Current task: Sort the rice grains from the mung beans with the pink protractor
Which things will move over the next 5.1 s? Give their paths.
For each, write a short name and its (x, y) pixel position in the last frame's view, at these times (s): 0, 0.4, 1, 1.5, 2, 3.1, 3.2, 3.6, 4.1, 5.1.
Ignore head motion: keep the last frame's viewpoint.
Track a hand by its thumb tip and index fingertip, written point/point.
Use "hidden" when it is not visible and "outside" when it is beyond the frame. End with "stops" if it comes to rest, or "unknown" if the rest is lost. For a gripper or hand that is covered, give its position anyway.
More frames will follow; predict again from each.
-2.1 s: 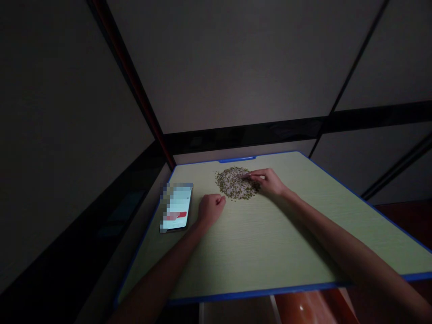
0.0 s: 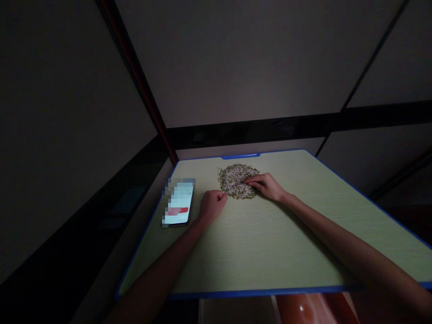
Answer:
pink transparent protractor: (241, 184) (245, 188) (248, 163) (231, 160) hidden (232, 178) (232, 179) (235, 167) (242, 161) (241, 173)
pile of mixed rice grains and mung beans: (238, 181) (239, 182) (241, 184) (241, 184) hidden (242, 190) stops
right hand: (248, 183)/(242, 184) (253, 187)/(246, 189) (254, 164)/(249, 165) (232, 161)/(231, 157) unknown

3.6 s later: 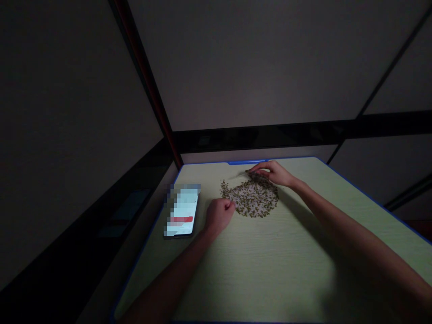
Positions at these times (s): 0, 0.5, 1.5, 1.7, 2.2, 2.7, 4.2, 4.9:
pink transparent protractor: (243, 173) (250, 167) (249, 180) (249, 184) (253, 199) (282, 177) (279, 185) (265, 212)
right hand: (255, 172)/(249, 173) (257, 169)/(251, 169) (261, 180)/(253, 183) (262, 185)/(253, 186) (270, 200)/(256, 200) (291, 184)/(286, 177) (289, 192)/(289, 194) (279, 211)/(268, 213)

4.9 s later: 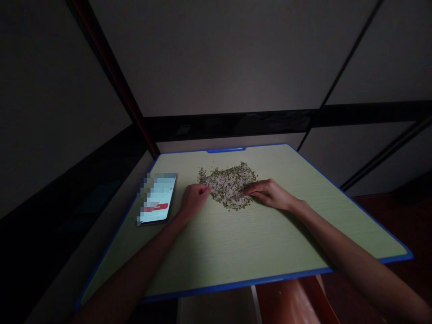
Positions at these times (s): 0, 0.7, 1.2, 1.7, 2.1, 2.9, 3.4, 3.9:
pink transparent protractor: (238, 195) (242, 209) (248, 216) (251, 225) (251, 222) (244, 197) (224, 225) (239, 202)
right hand: (250, 194)/(242, 196) (253, 206)/(246, 209) (257, 212)/(251, 217) (262, 220)/(256, 224) (258, 220)/(254, 224) (253, 198)/(248, 197) (240, 231)/(246, 229) (253, 209)/(260, 208)

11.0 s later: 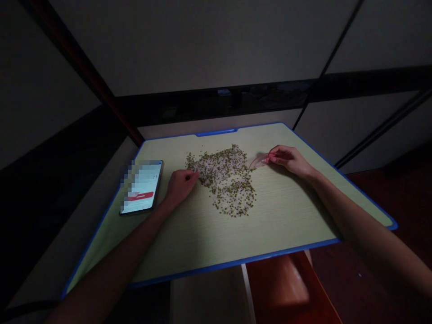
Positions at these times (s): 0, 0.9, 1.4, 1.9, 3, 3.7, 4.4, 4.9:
pink transparent protractor: (261, 160) (259, 162) (259, 163) (260, 164) (272, 164) (262, 165) stops
right hand: (268, 161)/(271, 158) (267, 162)/(269, 159) (267, 163)/(269, 160) (268, 162)/(271, 159) (281, 165)/(284, 161) (270, 164)/(272, 161) stops

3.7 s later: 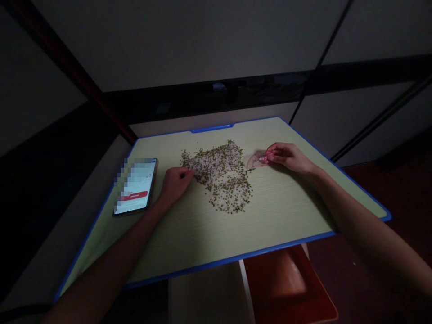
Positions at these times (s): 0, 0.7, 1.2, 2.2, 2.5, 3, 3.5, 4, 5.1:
pink transparent protractor: (258, 160) (256, 162) (255, 163) (257, 166) (257, 168) (258, 170) (259, 172) stops
right hand: (266, 160)/(268, 156) (264, 160)/(266, 157) (264, 160)/(266, 157) (264, 163)/(266, 159) (265, 164)/(266, 160) (265, 166)/(267, 162) (267, 168)/(268, 165) stops

